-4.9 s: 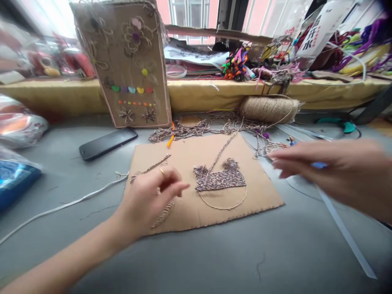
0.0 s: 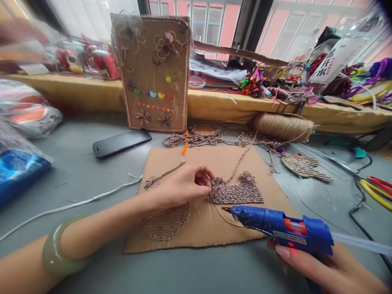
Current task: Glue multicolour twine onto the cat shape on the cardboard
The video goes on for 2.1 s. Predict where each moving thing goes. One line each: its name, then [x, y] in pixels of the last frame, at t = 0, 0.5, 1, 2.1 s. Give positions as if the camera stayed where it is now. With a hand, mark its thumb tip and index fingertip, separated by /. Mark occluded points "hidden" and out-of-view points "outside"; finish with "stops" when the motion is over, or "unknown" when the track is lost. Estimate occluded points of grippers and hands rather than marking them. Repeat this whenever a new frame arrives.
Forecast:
blue hot glue gun: hidden hidden [284, 228] [319, 243]
left hand: [210, 190]/[215, 183] [211, 188]/[211, 188] [211, 188]/[211, 189] [211, 189]/[208, 189]

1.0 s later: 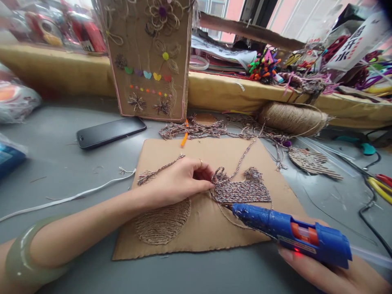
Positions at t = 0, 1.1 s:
blue hot glue gun: [297, 233] [332, 245]
right hand: [280, 250]/[270, 214] [308, 258]/[303, 221]

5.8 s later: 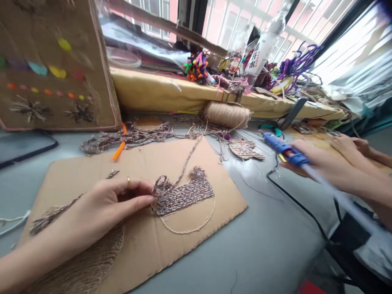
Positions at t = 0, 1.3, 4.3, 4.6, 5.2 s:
blue hot glue gun: [288, 152] [260, 163] stops
long strand of multicolour twine: [189, 158] [183, 160] [204, 208] [221, 189] [221, 188]
left hand: [153, 197]/[154, 197] [138, 222]/[156, 217] [147, 232]/[157, 220] [146, 231]/[157, 218] [146, 226]/[159, 217]
right hand: [281, 162]/[281, 159] [187, 217]/[176, 215] unknown

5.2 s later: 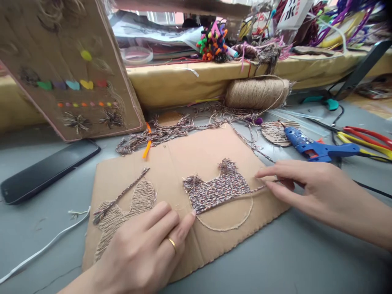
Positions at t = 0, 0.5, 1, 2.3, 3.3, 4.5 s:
long strand of multicolour twine: [263, 185] [273, 172] [261, 169] [258, 174] [273, 156] [277, 154]
left hand: [182, 225]/[193, 217] [184, 236]/[201, 221] [185, 231]/[199, 212] [192, 222]/[213, 207] [235, 208]/[239, 198] [241, 200]/[246, 193]
right hand: [269, 183]/[259, 179] [242, 223]/[220, 216] [229, 220]/[212, 215] [259, 195]/[256, 188] [259, 186]/[255, 190] [261, 186]/[256, 189]

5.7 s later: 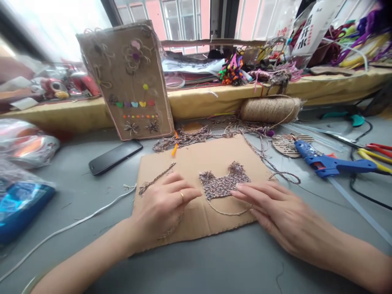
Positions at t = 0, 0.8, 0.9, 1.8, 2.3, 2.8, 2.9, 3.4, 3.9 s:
long strand of multicolour twine: [277, 173] [277, 173] [277, 173] [277, 173] [271, 180] [269, 184] [269, 185] [274, 181] [285, 176]
left hand: [191, 194]/[201, 196] [185, 189]/[198, 184] [185, 189]/[198, 184] [183, 187]/[196, 186] [239, 192]/[252, 191] [244, 191]/[248, 189] [244, 192]/[248, 190] [206, 152]/[197, 159] [209, 183]/[200, 193]
right hand: [254, 207]/[236, 192] [223, 197]/[199, 181] [218, 192]/[199, 172] [267, 172]/[260, 163] [269, 183]/[267, 187] [271, 184]/[267, 188] [271, 184]/[266, 189] [276, 184]/[268, 180] [226, 186]/[228, 184]

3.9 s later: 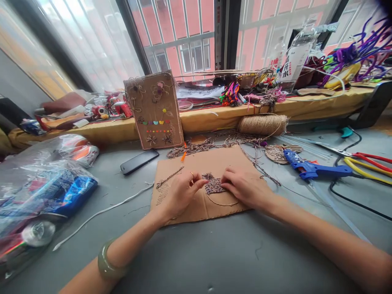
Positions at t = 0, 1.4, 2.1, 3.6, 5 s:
blue hot glue gun: [307, 169] [307, 169] [307, 169] [307, 169] [341, 173]
long strand of multicolour twine: [265, 174] [265, 174] [268, 176] [238, 155] [238, 155]
left hand: [206, 178]/[200, 186] [205, 163]/[215, 170] [274, 177]/[272, 178] [230, 187]/[238, 182] [268, 162]/[278, 164]
right hand: [222, 184]/[224, 182] [291, 182]/[283, 179] [291, 180]/[288, 182] [336, 178]/[318, 163] [358, 178]/[344, 179]

